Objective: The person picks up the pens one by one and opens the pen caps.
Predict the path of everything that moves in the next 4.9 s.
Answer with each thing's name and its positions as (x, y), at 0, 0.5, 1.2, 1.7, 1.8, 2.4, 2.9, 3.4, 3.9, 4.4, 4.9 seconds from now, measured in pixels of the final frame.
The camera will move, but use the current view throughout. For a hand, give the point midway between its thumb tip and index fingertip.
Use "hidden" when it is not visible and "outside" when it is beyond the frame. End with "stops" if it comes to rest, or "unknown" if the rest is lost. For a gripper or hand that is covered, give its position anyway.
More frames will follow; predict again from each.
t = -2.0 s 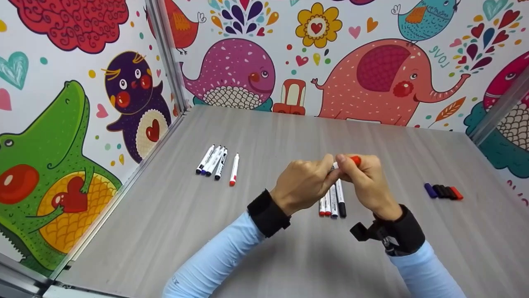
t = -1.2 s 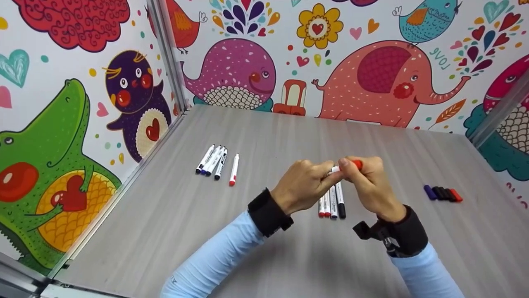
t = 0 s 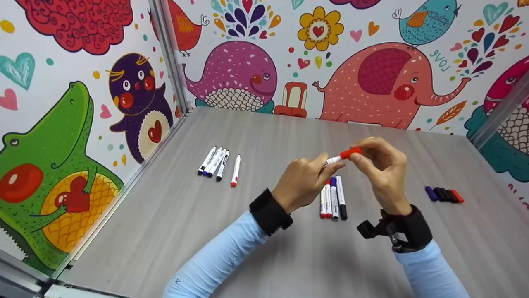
white marker with red end: (331, 161) (307, 165) (283, 167) (261, 164) (259, 164) hidden hidden hidden hidden hidden hidden
red marker cap: (350, 152) (359, 149) (353, 153) (350, 154) (350, 154) (347, 155) (345, 155) (345, 155) (344, 155) (378, 141) (475, 170)
left hand: (332, 176) (302, 176) (277, 181) (256, 172) (253, 171) (243, 168) (240, 175) (237, 168) (237, 168) (241, 171) (259, 175)
right hand: (353, 156) (362, 152) (354, 155) (351, 156) (350, 157) (347, 158) (347, 158) (345, 158) (345, 157) (379, 146) (470, 178)

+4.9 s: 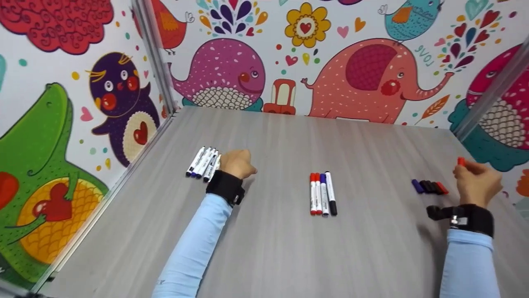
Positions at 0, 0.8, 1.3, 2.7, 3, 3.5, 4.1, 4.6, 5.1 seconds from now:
red marker cap: (461, 162) (448, 188) stops
white marker with red end: (312, 195) (312, 195) (312, 195) (283, 174) (293, 156) (317, 158) (331, 154) (328, 147) hidden
red marker cap: (312, 177) (312, 177) (312, 177) (287, 169) (302, 150) (329, 153) (344, 148) (344, 137) (344, 141)
left hand: (251, 174) (265, 173) (297, 186) (280, 182) (293, 166) (317, 167) (328, 164) (331, 155) (331, 158)
right hand: (456, 170) (456, 195) (459, 180) (390, 141) (358, 150) (334, 159) (333, 161) (333, 151) (333, 154)

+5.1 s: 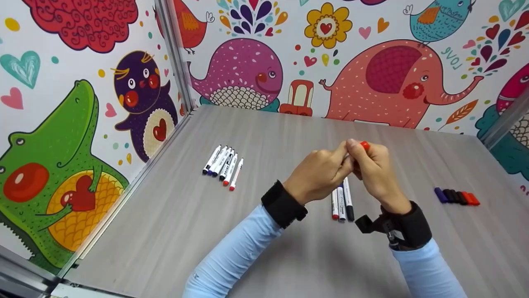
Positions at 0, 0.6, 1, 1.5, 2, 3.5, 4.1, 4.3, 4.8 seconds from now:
red marker cap: (365, 146) (372, 150) (376, 154) (379, 158) (370, 145) (371, 152) (371, 151) (370, 149) (361, 146)
left hand: (349, 163) (355, 169) (358, 174) (361, 177) (356, 160) (349, 170) (351, 172) (350, 170) (350, 168)
right hand: (351, 158) (355, 162) (359, 165) (367, 168) (355, 154) (359, 162) (363, 162) (359, 158) (362, 149)

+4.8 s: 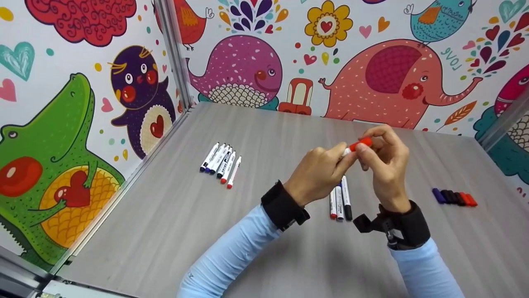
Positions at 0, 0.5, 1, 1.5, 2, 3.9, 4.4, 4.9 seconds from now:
white marker with red end: (345, 152) (345, 151) (302, 139) (257, 155) hidden (240, 170) stops
red marker cap: (360, 144) (363, 142) (388, 137) (386, 139) (375, 141) (485, 196) (483, 199) (480, 202)
left hand: (349, 166) (349, 167) (299, 151) (252, 167) (246, 167) (278, 175) (280, 174) (319, 189)
right hand: (362, 147) (363, 145) (381, 139) (377, 141) (369, 142) (486, 203) unknown

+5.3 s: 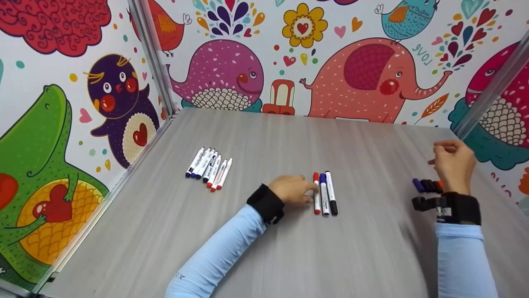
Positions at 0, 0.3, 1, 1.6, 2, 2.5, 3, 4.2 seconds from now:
white marker with red end: (317, 195) (298, 193) (293, 164) (325, 157) (331, 157) (332, 159) (335, 162) (334, 157)
red marker cap: (316, 176) (299, 174) (301, 156) (340, 150) (348, 150) (350, 152) (351, 155) (352, 150)
left hand: (312, 200) (298, 190) (294, 171) (326, 165) (336, 165) (334, 168) (335, 172) (334, 167)
right hand: (436, 148) (425, 141) (387, 136) (335, 159) (337, 165) (340, 167) (342, 169) (343, 164)

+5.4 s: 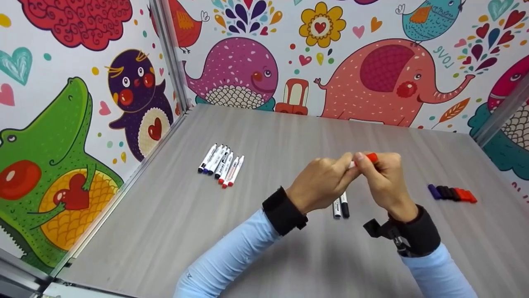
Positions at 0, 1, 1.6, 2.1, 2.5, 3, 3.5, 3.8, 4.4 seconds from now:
white marker with red end: (351, 165) (343, 161) (344, 161) (344, 161) (345, 161) (347, 161) (346, 159) (332, 156) (264, 156)
red marker cap: (371, 157) (357, 152) (358, 152) (358, 151) (358, 151) (369, 148) (378, 145) stops
left hand: (353, 177) (350, 172) (349, 171) (351, 171) (351, 171) (353, 174) (343, 172) (328, 166) (260, 165)
right hand: (358, 169) (359, 156) (360, 156) (358, 156) (359, 157) (368, 154) (379, 150) stops

